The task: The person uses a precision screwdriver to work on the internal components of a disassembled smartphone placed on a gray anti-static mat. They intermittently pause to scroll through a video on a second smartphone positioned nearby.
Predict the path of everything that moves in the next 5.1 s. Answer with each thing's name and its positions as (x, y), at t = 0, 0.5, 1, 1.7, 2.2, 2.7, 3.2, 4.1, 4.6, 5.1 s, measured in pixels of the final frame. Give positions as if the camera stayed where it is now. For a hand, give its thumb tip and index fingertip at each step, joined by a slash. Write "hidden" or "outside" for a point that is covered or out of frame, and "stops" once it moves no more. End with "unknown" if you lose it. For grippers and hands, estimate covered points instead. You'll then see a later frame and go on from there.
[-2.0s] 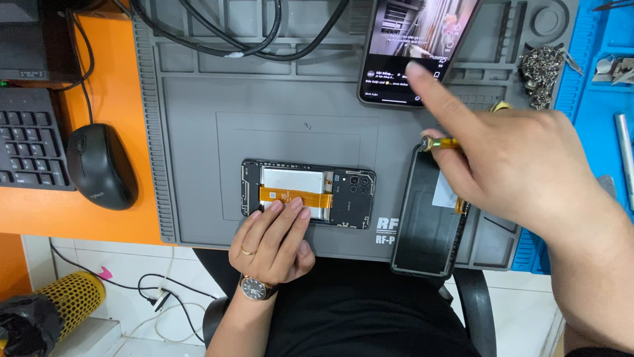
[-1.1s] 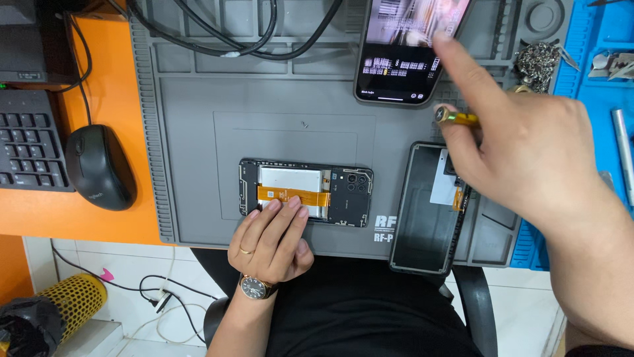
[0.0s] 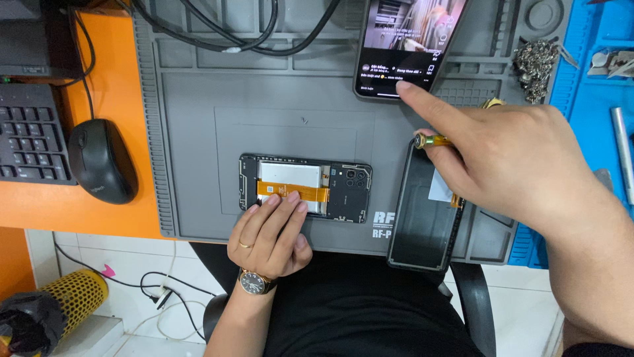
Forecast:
gold and yellow precision screwdriver: (436, 141) (437, 141) (444, 131) (443, 136) (439, 140) (450, 128) (439, 139) stops
right hand: (438, 139)/(407, 87) (439, 139)/(407, 84) (442, 134)/(422, 53) (442, 140)/(416, 75) (436, 143)/(412, 80) (439, 131)/(452, 30) (429, 144)/(416, 74) (430, 146)/(412, 77) stops

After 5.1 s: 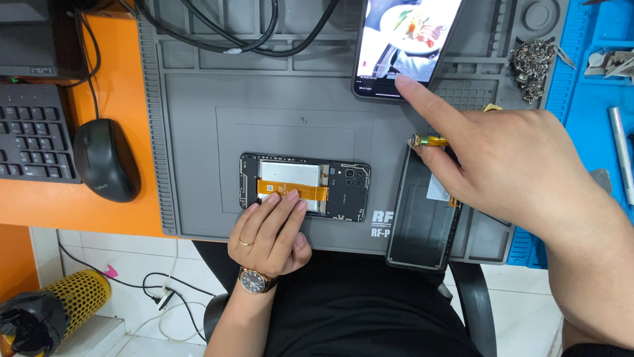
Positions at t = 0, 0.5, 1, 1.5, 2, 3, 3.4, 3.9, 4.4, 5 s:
right hand: (426, 147)/(406, 80) (426, 146)/(405, 77) (427, 145)/(404, 81) (428, 146)/(405, 82) (427, 147)/(405, 84) (428, 147)/(405, 89) (428, 149)/(406, 91) (428, 148)/(406, 94) stops

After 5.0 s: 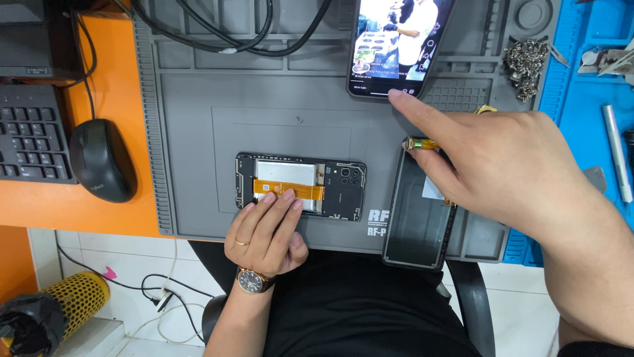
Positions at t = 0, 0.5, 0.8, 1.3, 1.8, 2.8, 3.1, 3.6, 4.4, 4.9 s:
gold and yellow precision screwdriver: (425, 144) (425, 144) (426, 144) (425, 144) (426, 143) (433, 133) (429, 139) (427, 141) (426, 144) (447, 164)
right hand: (422, 149)/(401, 97) (423, 149)/(401, 97) (424, 148)/(402, 97) (422, 148)/(400, 98) (419, 149)/(399, 86) (418, 141)/(429, 40) (417, 148)/(405, 72) (414, 148)/(401, 75) (423, 148)/(412, 107) (451, 161)/(408, 117)

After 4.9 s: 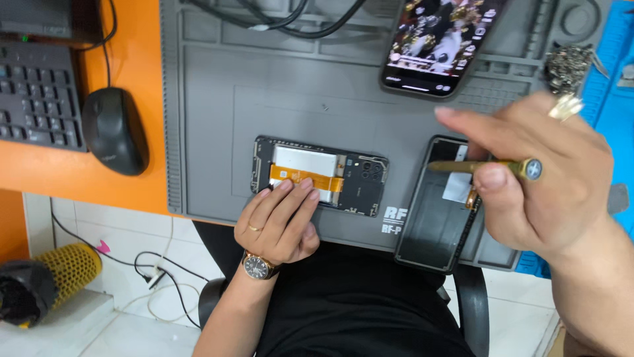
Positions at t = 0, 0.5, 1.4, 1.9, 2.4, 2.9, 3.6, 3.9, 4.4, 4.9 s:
gold and yellow precision screwdriver: (485, 168) (442, 180) (439, 170) (428, 201) (399, 215) (348, 221) (378, 213) (389, 210) (439, 248) (409, 244)
left hand: (305, 228)/(318, 191) (305, 227)/(319, 191) (306, 228)/(319, 191) (306, 231)/(320, 191) (304, 230)/(320, 190) (294, 230)/(316, 194) (306, 241)/(314, 201) (312, 243)/(317, 201) (304, 225)/(322, 198) (345, 237)/(354, 209)
right hand: (494, 165)/(446, 115) (416, 182)/(416, 174) (415, 174)/(418, 172) (408, 204)/(398, 190) (381, 222)/(372, 206) (347, 221)/(392, 255) (354, 211)/(414, 231) (368, 223)/(383, 193) (412, 243)/(425, 227) (383, 238)/(403, 230)

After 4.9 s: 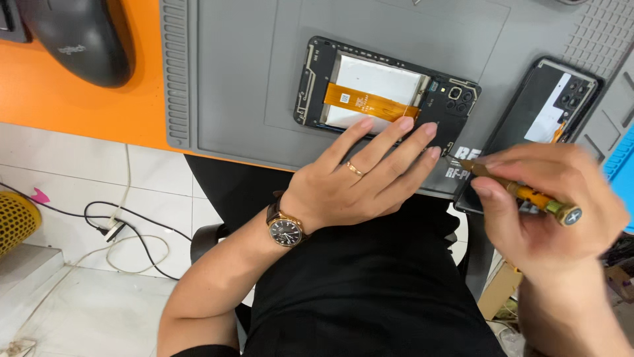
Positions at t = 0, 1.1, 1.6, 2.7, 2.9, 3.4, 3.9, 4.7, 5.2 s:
gold and yellow precision screwdriver: (513, 187) (480, 163) (467, 167) (477, 172) (479, 173) (532, 98) (528, 26) (532, 68) (506, 93)
left hand: (419, 180)/(437, 145) (411, 180)/(438, 152) (414, 185)/(437, 152) (416, 191)/(436, 157) (348, 152)/(345, 116) (417, 163)/(435, 127) (413, 146)/(427, 124) (408, 126)/(388, 93) (397, 113)/(393, 110)
right hand: (479, 180)/(500, 171) (481, 163)/(510, 171) (467, 183)/(512, 197) (546, 172)/(521, 211) (477, 200)/(496, 163) (508, 86)/(519, 94) (468, 10)/(486, 18) (500, 77)/(511, 53) (469, 105)/(473, 116)

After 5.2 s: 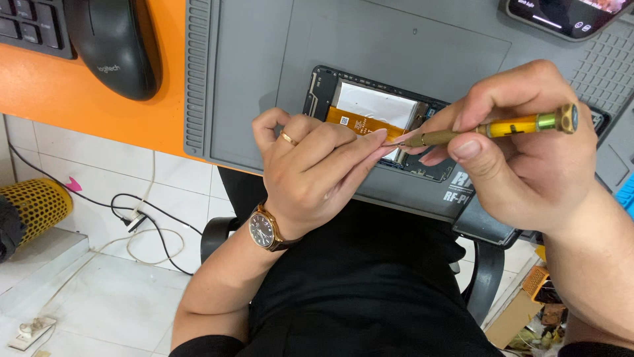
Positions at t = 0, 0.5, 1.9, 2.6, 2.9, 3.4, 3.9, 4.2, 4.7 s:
gold and yellow precision screwdriver: (485, 130) (485, 132) hidden hidden hidden (453, 113) (493, 110) (526, 28) (493, 32)
left hand: (388, 139)/(383, 136) (404, 154)/(381, 123) (405, 191)/(409, 143) (404, 194)/(413, 140) (400, 191)/(413, 140) (398, 186)/(400, 148) (400, 184)/(406, 143) (403, 181)/(410, 141) (405, 173)/(409, 140)
right hand: (448, 139)/(457, 148) (449, 142)/(456, 129) (457, 107)/(542, 115) (435, 106)/(511, 111) (431, 108)/(513, 128) (456, 115)/(511, 138) (462, 100)/(473, 94) (482, 29)/(493, 37) (472, 33)/(466, 18)

